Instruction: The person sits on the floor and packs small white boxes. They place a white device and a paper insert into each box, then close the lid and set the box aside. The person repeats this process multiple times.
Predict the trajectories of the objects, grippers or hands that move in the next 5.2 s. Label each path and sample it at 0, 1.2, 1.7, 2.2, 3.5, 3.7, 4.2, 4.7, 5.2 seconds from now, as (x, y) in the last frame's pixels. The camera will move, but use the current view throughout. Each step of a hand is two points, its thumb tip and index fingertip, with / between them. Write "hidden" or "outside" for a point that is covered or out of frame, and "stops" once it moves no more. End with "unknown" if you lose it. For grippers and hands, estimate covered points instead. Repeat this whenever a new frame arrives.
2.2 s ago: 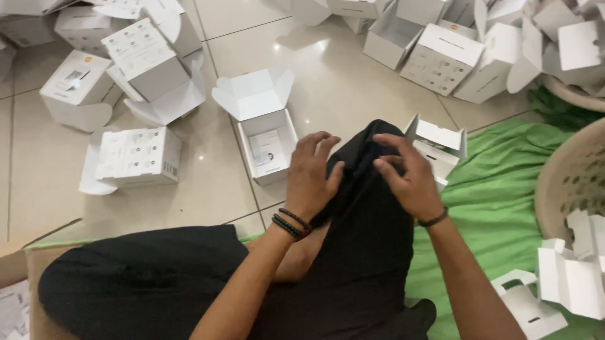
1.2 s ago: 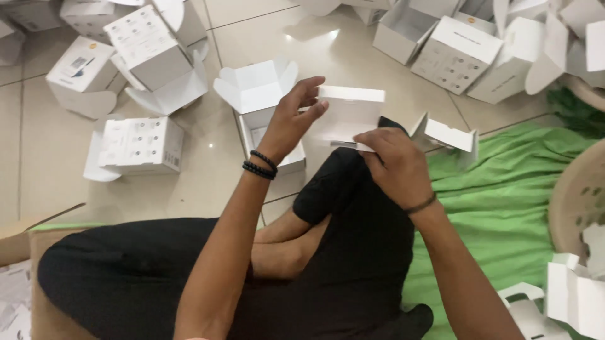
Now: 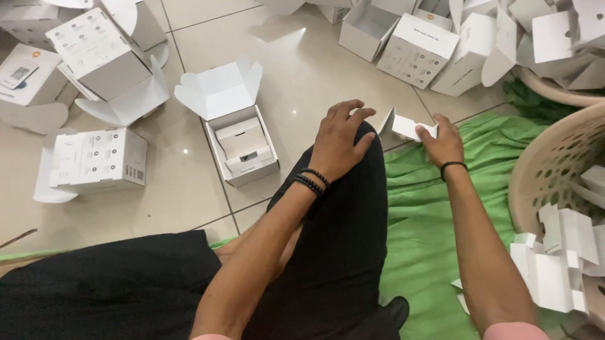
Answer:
white product box with hinged lid: (241, 146) (241, 146) (241, 146) (241, 146) (235, 169) (237, 170) (233, 171) (226, 161) (228, 148)
white folded cardboard insert: (408, 128) (229, 123) (204, 159) (183, 163) (174, 185) (169, 186) (97, 208) stops
left hand: (370, 136)/(371, 112) (240, 130)/(211, 99) (227, 161)/(200, 132) (218, 170)/(192, 135) (228, 176)/(229, 157) (222, 170)/(223, 157) (150, 138)/(162, 139) (134, 132)/(181, 123) (180, 139)/(189, 126)
right hand: (419, 127)/(435, 115) (279, 115)/(276, 92) (258, 155)/(259, 136) (254, 166)/(247, 146) (260, 185)/(253, 143) (261, 185)/(252, 143) (249, 108)/(254, 115) (253, 72)/(231, 83) (293, 88)/(258, 98)

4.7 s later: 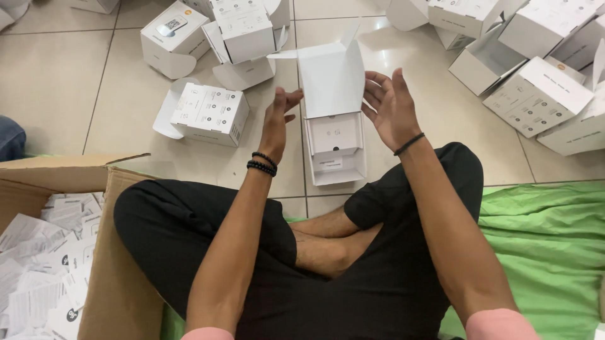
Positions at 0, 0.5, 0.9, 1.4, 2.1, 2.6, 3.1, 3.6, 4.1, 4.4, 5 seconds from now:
white product box with hinged lid: (335, 144) (338, 132) (333, 143) (330, 136) (339, 141) (341, 142) (340, 143) (343, 147) (335, 112) (341, 112) (336, 80)
left hand: (276, 94)/(304, 98) (302, 112)/(311, 103) (295, 124)/(303, 118) (313, 151)/(315, 136) (317, 124)/(307, 112) (321, 136)/(308, 114) (317, 126)/(308, 113) (316, 152)/(313, 128) (301, 104)/(297, 102) (317, 111)/(317, 117) (302, 123)/(290, 111)
right hand: (401, 68)/(364, 74) (427, 93)/(384, 95) (407, 105)/(374, 108) (354, 151)/(352, 137) (372, 131)/(375, 109) (383, 126)/(375, 107) (386, 126)/(377, 108) (362, 152)/(369, 124) (340, 152)/(338, 143) (343, 161)/(342, 145) (334, 113)/(333, 111)

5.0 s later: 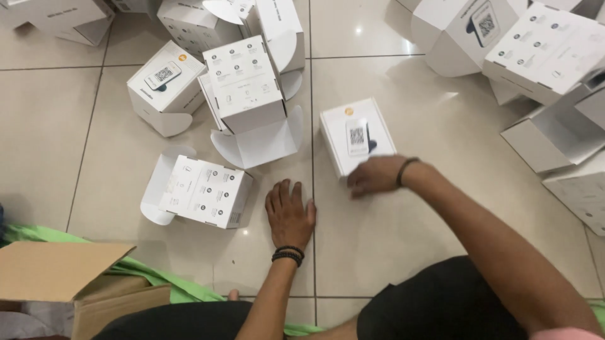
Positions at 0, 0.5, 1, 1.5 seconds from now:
left hand: (311, 201)/(297, 184) (312, 201)/(298, 185) (413, 161)/(402, 146) (517, 79)/(490, 98)
right hand: (354, 196)/(351, 185) (346, 165)/(344, 144) (498, 157)/(511, 143) (535, 169)/(564, 159)

